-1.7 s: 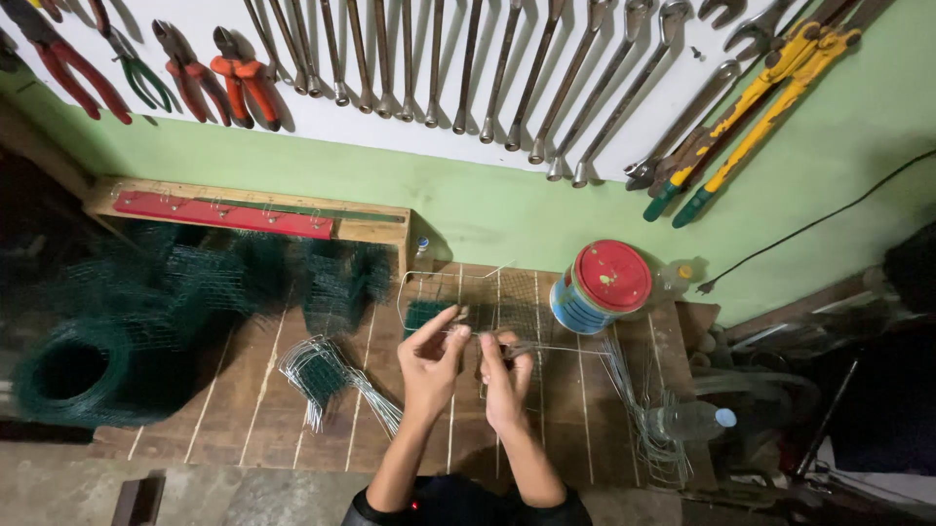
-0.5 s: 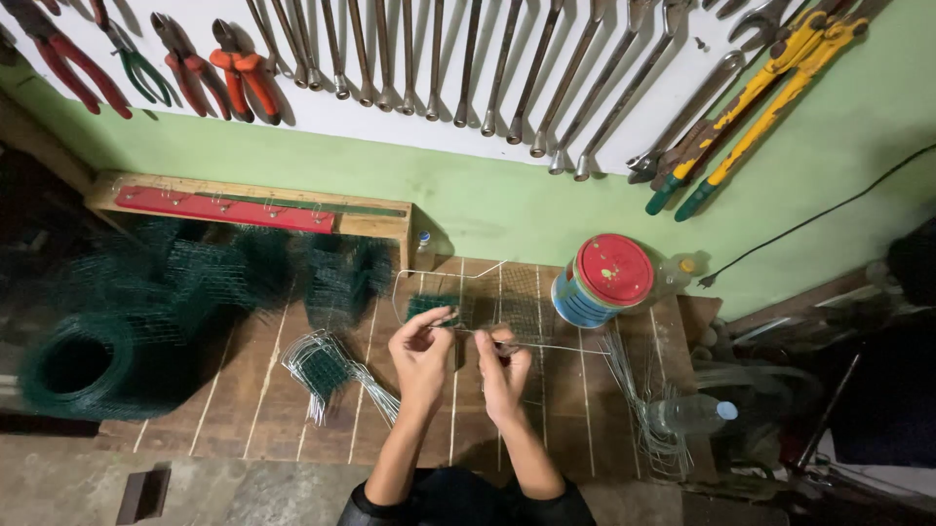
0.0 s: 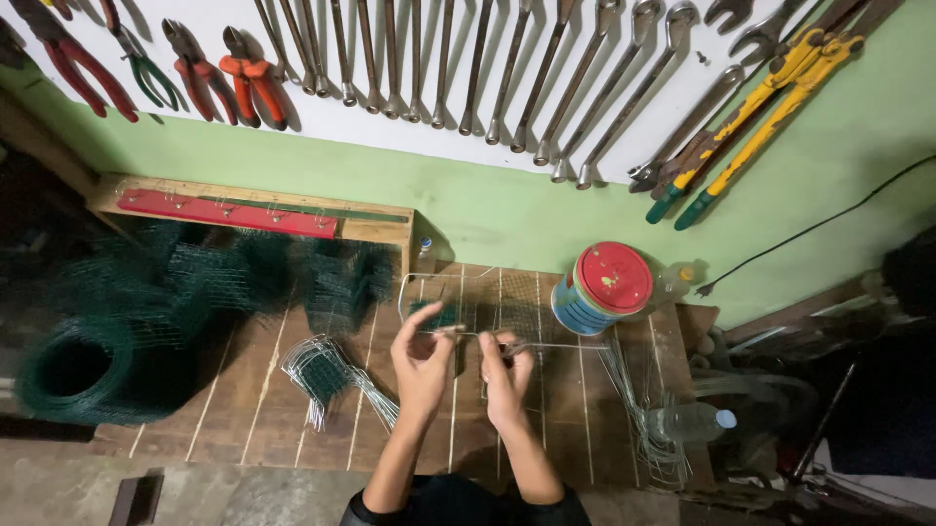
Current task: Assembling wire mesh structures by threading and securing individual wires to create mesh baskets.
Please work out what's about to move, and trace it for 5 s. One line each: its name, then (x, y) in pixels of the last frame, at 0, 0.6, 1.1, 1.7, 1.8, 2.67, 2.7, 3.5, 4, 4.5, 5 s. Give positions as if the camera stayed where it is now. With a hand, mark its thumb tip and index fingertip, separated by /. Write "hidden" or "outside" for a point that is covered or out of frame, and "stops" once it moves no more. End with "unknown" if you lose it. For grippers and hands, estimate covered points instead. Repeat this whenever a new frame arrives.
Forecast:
bent silver wire frame: (468, 313) (450, 309) (429, 308) stops
red-handled needle-nose pliers: (507, 351) (499, 345) (477, 346) (481, 345) (483, 345) (486, 349) stops
left hand: (449, 335)/(439, 306) (414, 327)/(372, 290) (390, 323)/(352, 297) (393, 319)/(360, 288) (392, 319)/(362, 287) (394, 329)/(357, 281) (394, 329)/(358, 283) (380, 330)/(358, 288) (373, 327)/(350, 282) (376, 320)/(369, 293) (384, 321)/(384, 305)
right hand: (486, 338)/(491, 357) (477, 333)/(478, 352) (456, 333)/(454, 348) (459, 331)/(455, 343) (458, 331)/(455, 343) (460, 337)/(458, 352) (461, 337)/(457, 351) (469, 341)/(472, 356) (471, 343)/(472, 359) (472, 338)/(474, 352) (468, 340)/(468, 360)

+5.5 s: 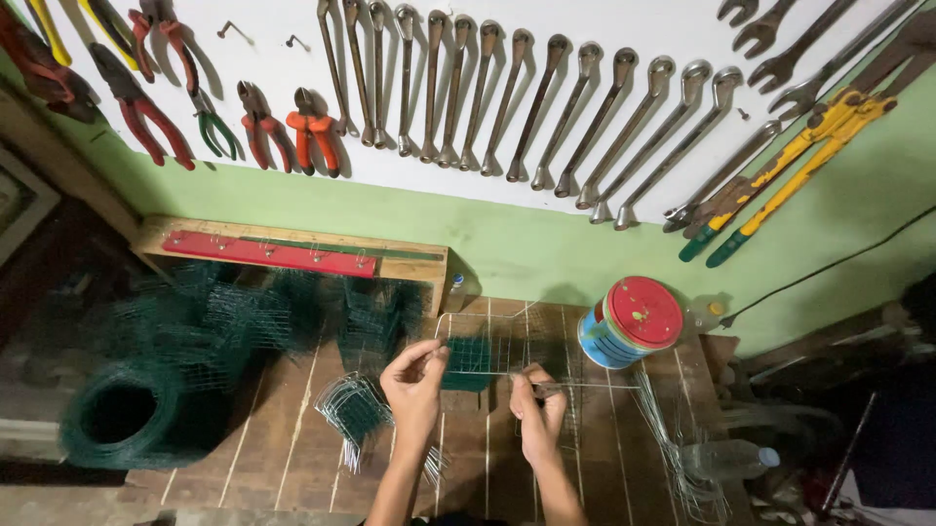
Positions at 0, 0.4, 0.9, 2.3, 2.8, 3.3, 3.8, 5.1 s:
bent silver wire frame: (487, 348) (487, 332) (425, 342) hidden hidden hidden hidden hidden
red-handled needle-nose pliers: (546, 389) (536, 379) (499, 343) (467, 467) (527, 485) (461, 441) stops
left hand: (443, 352)/(440, 343) (398, 343)/(402, 326) (397, 358)/(383, 329) (370, 491)/(341, 471) (468, 516)/(448, 494) (544, 486)/(539, 476) (632, 522)/(615, 487) (701, 510)/(680, 469)
right hand: (520, 377)/(519, 393) (512, 366)/(514, 381) (455, 358)/(456, 344) (464, 481)/(463, 464) (536, 491)/(532, 473) (609, 501)/(605, 490) (643, 506)/(633, 489) outside/(736, 522)

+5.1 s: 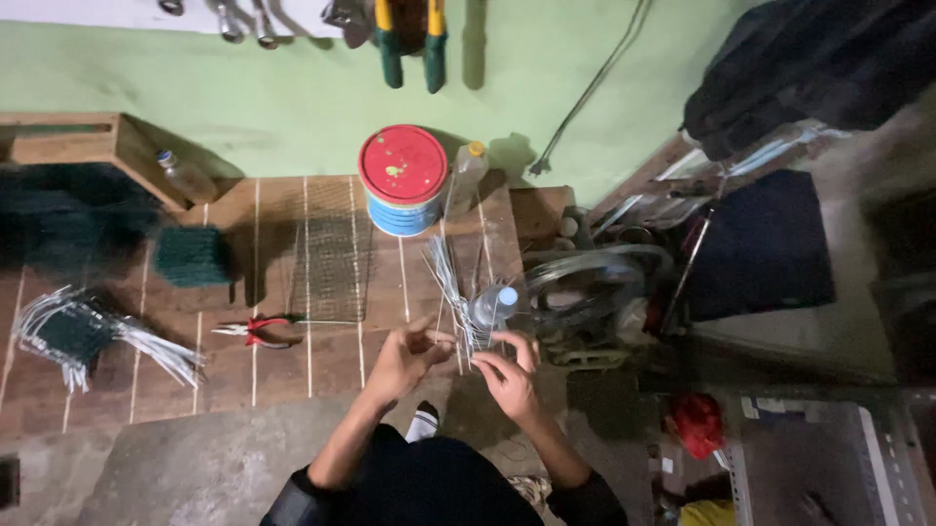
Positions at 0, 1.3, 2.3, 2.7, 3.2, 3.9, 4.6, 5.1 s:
bent silver wire frame: (468, 324) (137, 229) (88, 201) (68, 191) (99, 189) (101, 186) (109, 192) (118, 196)
small green wire mesh square: hidden hidden (216, 201) (179, 149) (159, 178) (150, 160) (156, 162) (165, 165)
left hand: (446, 348)/(440, 314) (106, 262)/(96, 223) (56, 236)/(51, 203) (38, 226)/(33, 193) (44, 219)/(42, 181) (47, 215)/(54, 179) (48, 222)/(70, 191) (69, 234)/(93, 208)
right hand: (476, 364)/(479, 355) (220, 292)/(236, 236) (209, 213)/(222, 190) (182, 167)/(198, 132) (167, 213)/(165, 204) (165, 206)/(170, 196) (163, 209)/(170, 201) (167, 212)/(177, 203)

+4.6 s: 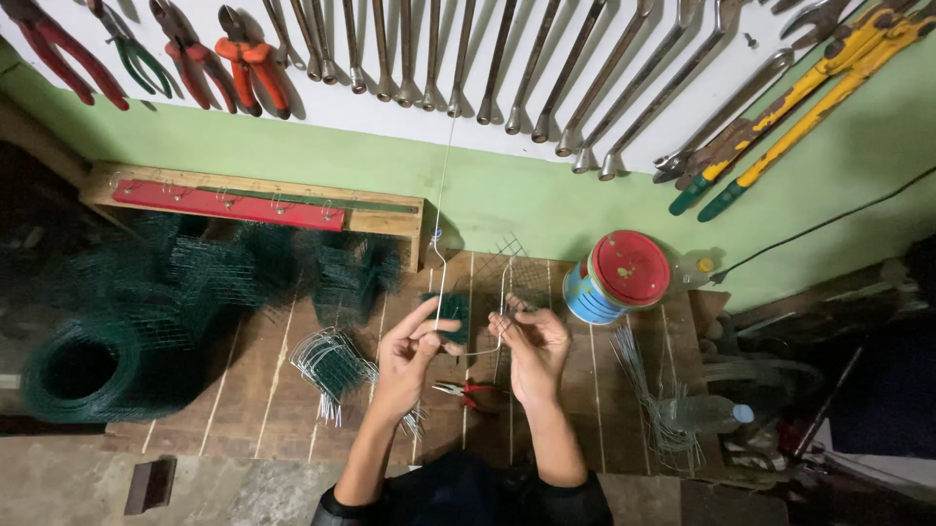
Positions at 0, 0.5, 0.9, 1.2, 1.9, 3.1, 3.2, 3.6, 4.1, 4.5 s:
bent silver wire frame: (472, 307) (472, 308) (465, 305) (435, 290) (442, 281) (458, 293) stops
small green wire mesh square: (507, 281) (515, 284) (502, 294) (486, 304) (475, 322) stops
left hand: (438, 336)/(437, 301) (439, 343)/(440, 313) (429, 326)/(432, 302) (419, 316)/(435, 301) (447, 313)/(449, 306) (448, 326)/(453, 321) (454, 331)/(455, 322) (455, 326)/(455, 318) (455, 324)/(447, 307) (456, 326)/(449, 312)
right hand: (508, 323)/(519, 318) (510, 326)/(523, 320) (499, 336)/(511, 324) (508, 342)/(509, 324) (492, 339)/(494, 330) (495, 350)/(496, 335) stops

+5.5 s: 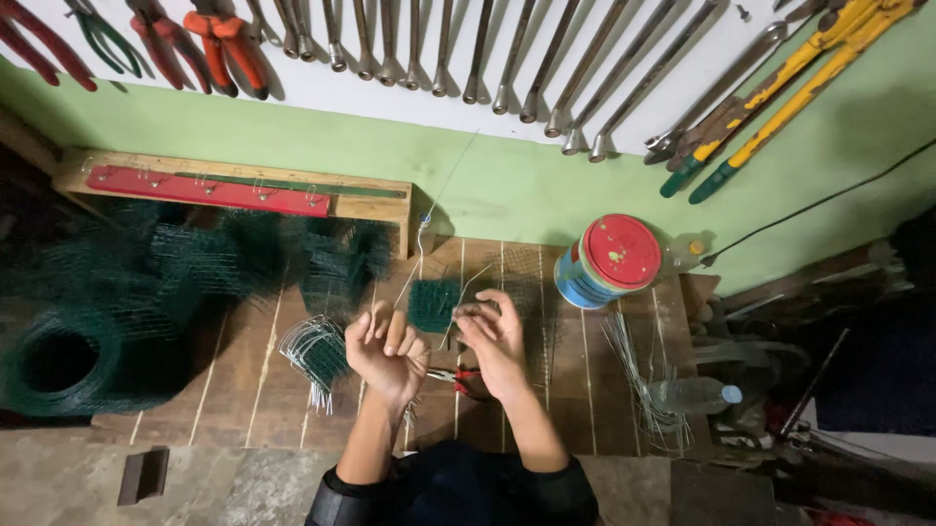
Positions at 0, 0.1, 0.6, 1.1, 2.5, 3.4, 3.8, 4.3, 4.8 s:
bent silver wire frame: (434, 298) (434, 297) (457, 298) (460, 290) (514, 295) (517, 293) (511, 289) (508, 298) (509, 298)
small green wire mesh square: (439, 310) (439, 309) (457, 298) (460, 293) (511, 298) (512, 298) (506, 293) (503, 302) (503, 301)
left hand: (361, 312)/(375, 334) (357, 316)/(374, 337) (426, 306)/(425, 281) (437, 306)/(435, 285) (521, 320)/(485, 270) (528, 329)/(481, 274) (524, 327)/(475, 264) (518, 334)/(471, 271) (517, 336)/(477, 270)
right hand: (463, 321)/(478, 296) (457, 324)/(470, 299) (472, 314)/(493, 291) (482, 303)/(508, 265) (551, 297)/(572, 274) (558, 296)/(564, 287) (554, 297)/(552, 289) (550, 300)/(548, 290) (549, 304)/(553, 296)

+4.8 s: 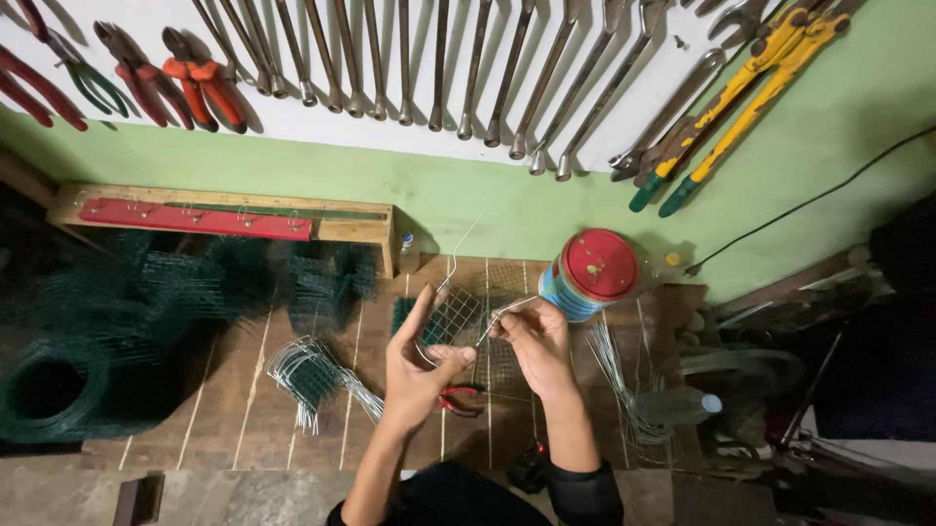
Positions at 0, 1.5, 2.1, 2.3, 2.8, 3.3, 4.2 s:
bent silver wire frame: (464, 316) (451, 322) (444, 319) (442, 319) (440, 320) (433, 318) (410, 305)
small green wire mesh square: (458, 319) (445, 323) (438, 320) (436, 321) (434, 323) (426, 320) (404, 314)
left hand: (468, 354)/(430, 289) (448, 361)/(420, 288) (441, 361)/(410, 287) (435, 359)/(405, 287) (438, 363)/(408, 291) (430, 357)/(399, 289) (411, 348)/(375, 285)
right hand: (506, 320)/(510, 312) (496, 338)/(483, 328) (481, 327)/(492, 326) (478, 338)/(510, 311) (473, 334)/(494, 308) (465, 332)/(487, 287) (443, 415)/(447, 403)

